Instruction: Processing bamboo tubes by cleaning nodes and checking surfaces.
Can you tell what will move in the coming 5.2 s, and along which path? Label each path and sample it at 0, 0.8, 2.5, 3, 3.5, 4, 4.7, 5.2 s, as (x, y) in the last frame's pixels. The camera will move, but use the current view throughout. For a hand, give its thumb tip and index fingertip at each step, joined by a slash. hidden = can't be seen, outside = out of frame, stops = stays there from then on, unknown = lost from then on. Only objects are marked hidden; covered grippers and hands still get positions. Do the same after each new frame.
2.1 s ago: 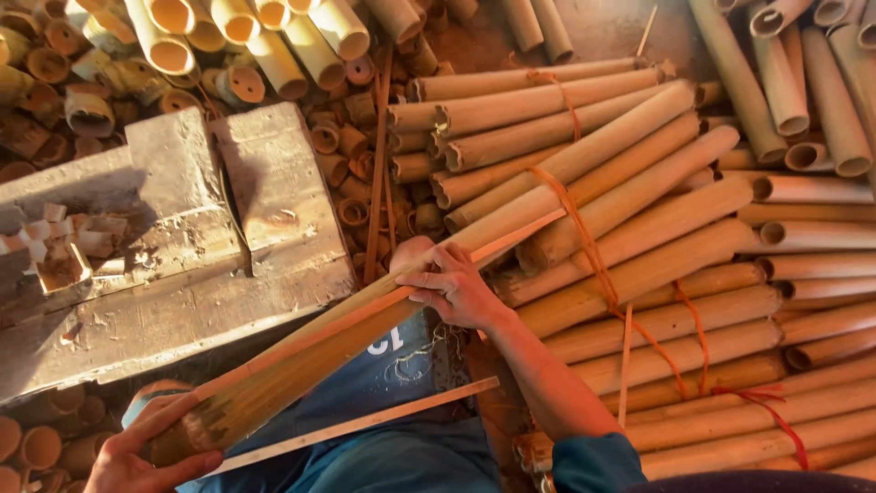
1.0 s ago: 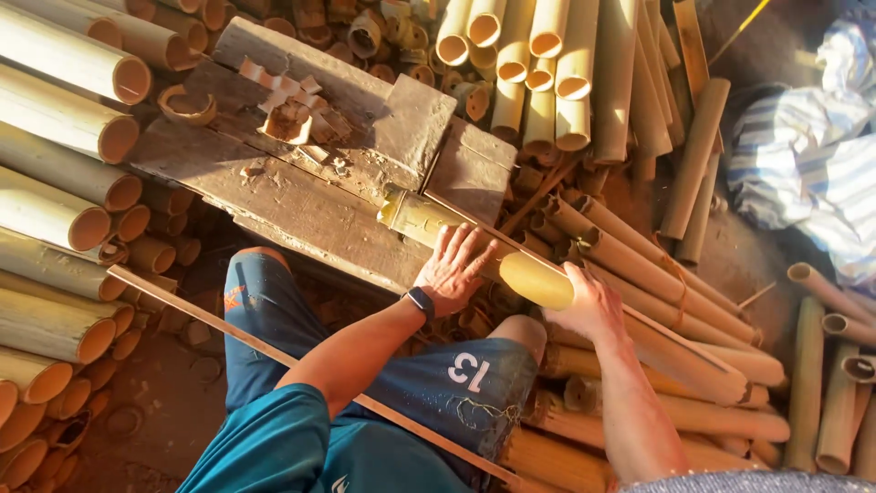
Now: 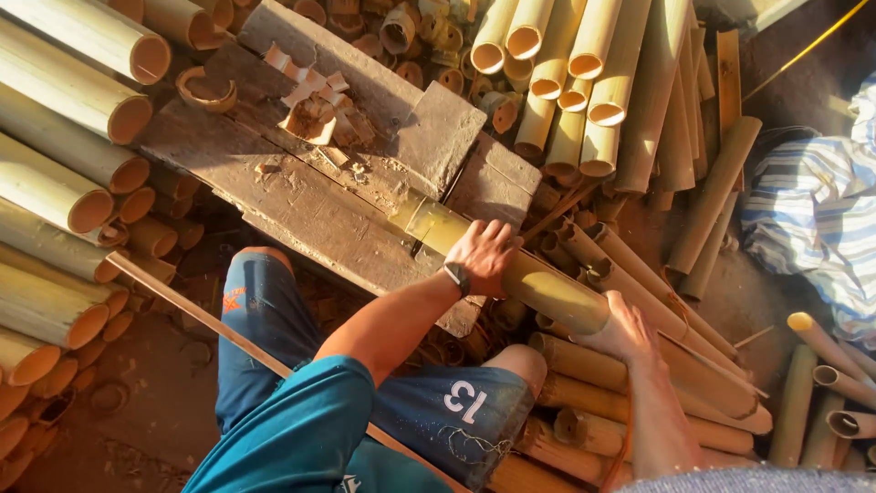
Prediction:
bamboo tube: (575, 304) (591, 331) (496, 375) (491, 373) (710, 348) (517, 329) (569, 333) (580, 320)
short thin bamboo measuring stick: (616, 308) (619, 336) (509, 364) (501, 362) (515, 331) (526, 306) (598, 330) (607, 316)
bamboo node offcut: (409, 211) (397, 228) hidden hidden hidden hidden hidden hidden
left hand: (506, 271)/(519, 241) (504, 312)/(516, 263) (398, 280)/(390, 280) (408, 290)/(401, 286) (543, 330)/(544, 268) (513, 292)/(508, 283) (494, 300)/(520, 270) (503, 287)/(520, 253)
right hand: (575, 343)/(603, 307) (568, 365)/(595, 324) (528, 380)/(534, 360) unknown

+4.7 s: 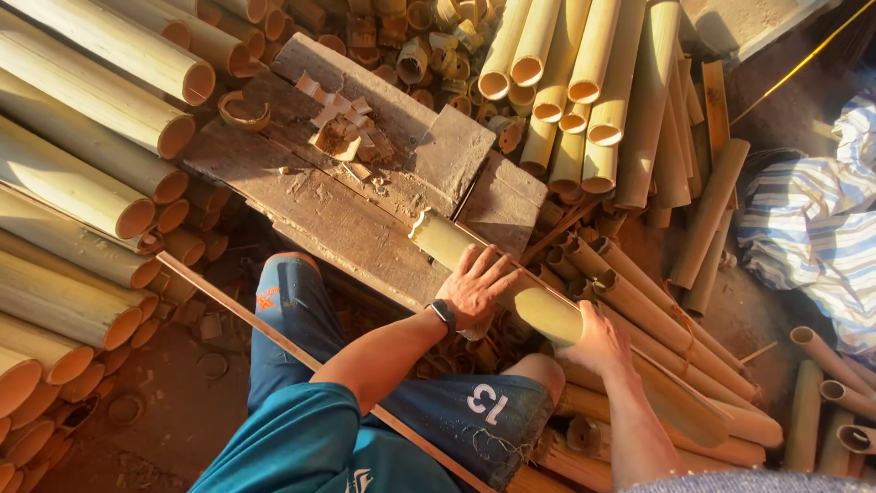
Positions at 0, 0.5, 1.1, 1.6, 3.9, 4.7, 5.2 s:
bamboo tube: (568, 325) (578, 313) (586, 308) (582, 304) (284, 44) hidden hidden
short thin bamboo measuring stick: (595, 322) (605, 308) (632, 309) (631, 310) (612, 368) outside outside
left hand: (496, 295)/(520, 264) (505, 283)/(520, 251) (514, 254)/(527, 232) (510, 272)/(525, 244) (338, 120)/(318, 94) (591, 405)/(599, 378) (572, 385)/(561, 341)
right hand: (558, 355)/(580, 311) (566, 338)/(586, 293) (567, 326)/(600, 293) (574, 334)/(599, 306) (608, 461)/(626, 473) outside outside

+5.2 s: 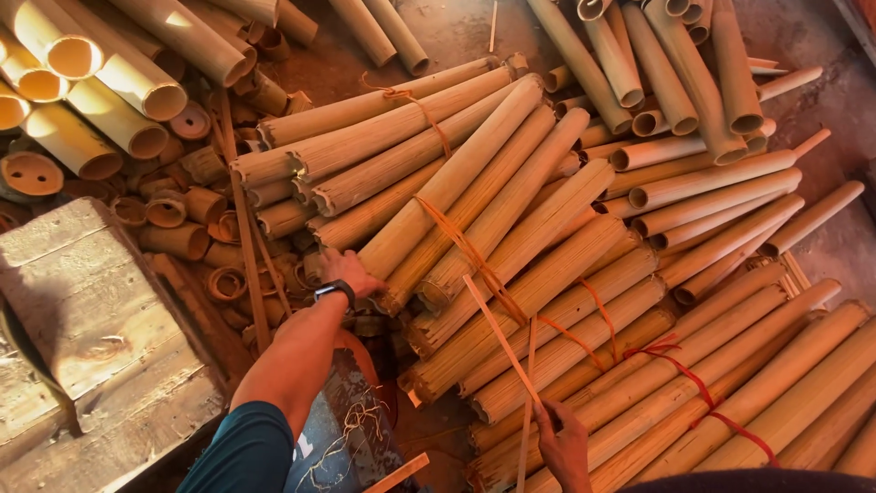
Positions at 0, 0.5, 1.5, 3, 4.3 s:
bamboo tube: (452, 178) (356, 341) (290, 397) (278, 291) (282, 279)
short thin bamboo measuring stick: (531, 390) (464, 360) (354, 326) (294, 262) (285, 259)
left hand: (387, 287)/(349, 261) (288, 480)/(281, 449) outside/(16, 466) (198, 369)/(129, 330) (222, 347)/(166, 284)
right hand: (538, 403)/(540, 406) (473, 365)/(473, 345) (330, 391)/(296, 331) (288, 336)/(261, 276) (266, 347)/(267, 271)

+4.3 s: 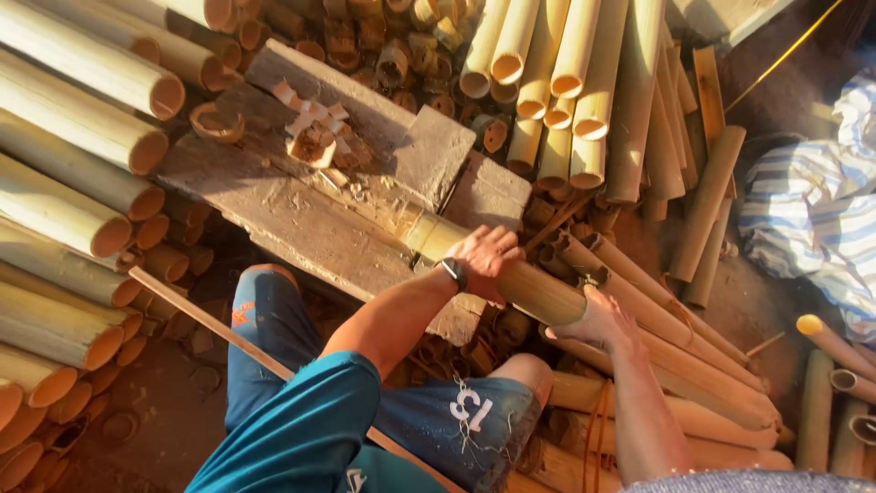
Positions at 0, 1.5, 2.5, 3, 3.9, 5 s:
bamboo tube: (582, 315) (520, 380) (516, 401) (760, 467) (537, 344) (579, 314)
short thin bamboo measuring stick: (616, 315) (556, 391) (518, 397) (534, 378) (561, 349) (614, 317)
bamboo node offcut: (412, 226) (358, 71) hidden hidden hidden hidden
left hand: (502, 303)/(515, 246) (425, 233)/(401, 183) (384, 307)/(375, 305) (466, 302)/(456, 261) (508, 290)/(502, 283) (496, 299)/(516, 255)
right hand: (550, 338)/(580, 303) (505, 408)/(534, 358) (483, 413)/(463, 417) (673, 417)/(687, 413) (532, 369)/(576, 326) (564, 341)/(583, 294)

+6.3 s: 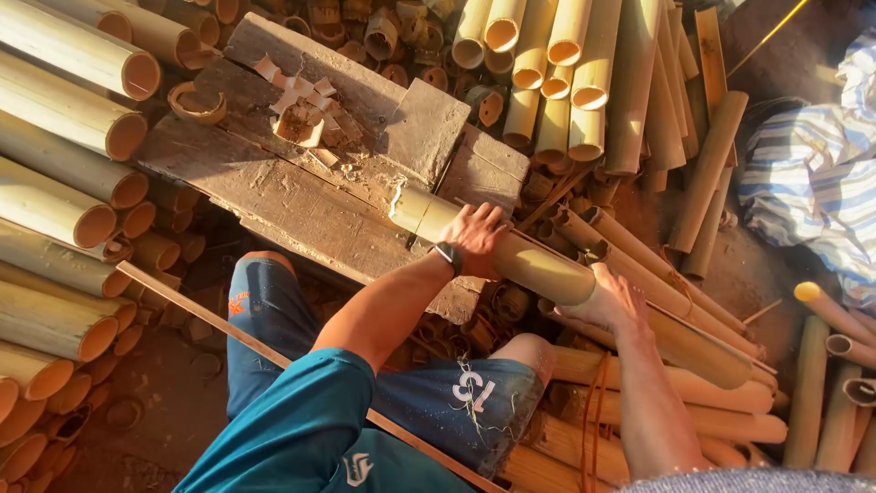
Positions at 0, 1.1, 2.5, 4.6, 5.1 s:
bamboo tube: (572, 288) (552, 365) (563, 397) hidden hidden
short thin bamboo measuring stick: (616, 288) hidden (600, 386) hidden (629, 478)
cut bamboo ring: (408, 205) (398, 279) (401, 281) hidden hidden
left hand: (499, 280)/(505, 222) (404, 299)/(427, 246) (407, 334)/(411, 234) (529, 242)/(528, 205) unknown
right hand: (556, 314)/(592, 278) (554, 400)/(571, 345) (571, 447)/(615, 404) unknown

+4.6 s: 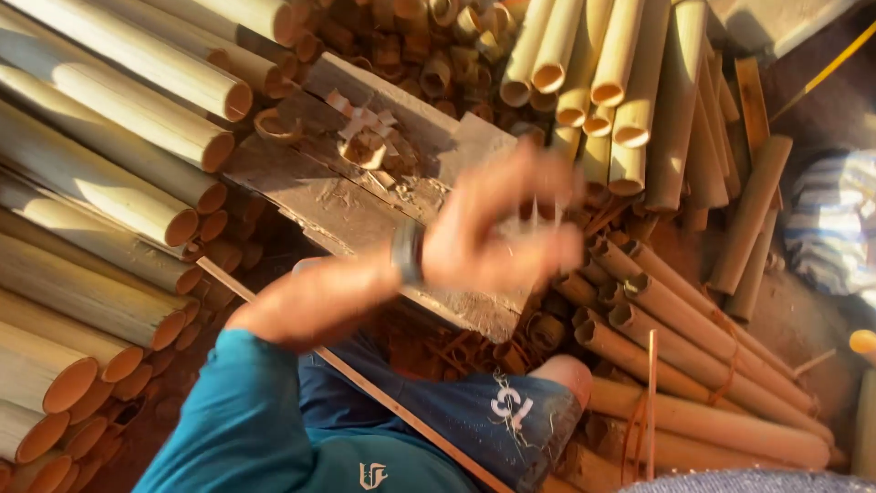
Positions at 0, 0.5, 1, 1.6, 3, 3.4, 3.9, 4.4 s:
bamboo tube: hidden outside outside outside (802, 380) (474, 321) (475, 340) (457, 333)
short thin bamboo measuring stick: hidden outside (656, 461) outside hidden (548, 358) (518, 351) (528, 353)

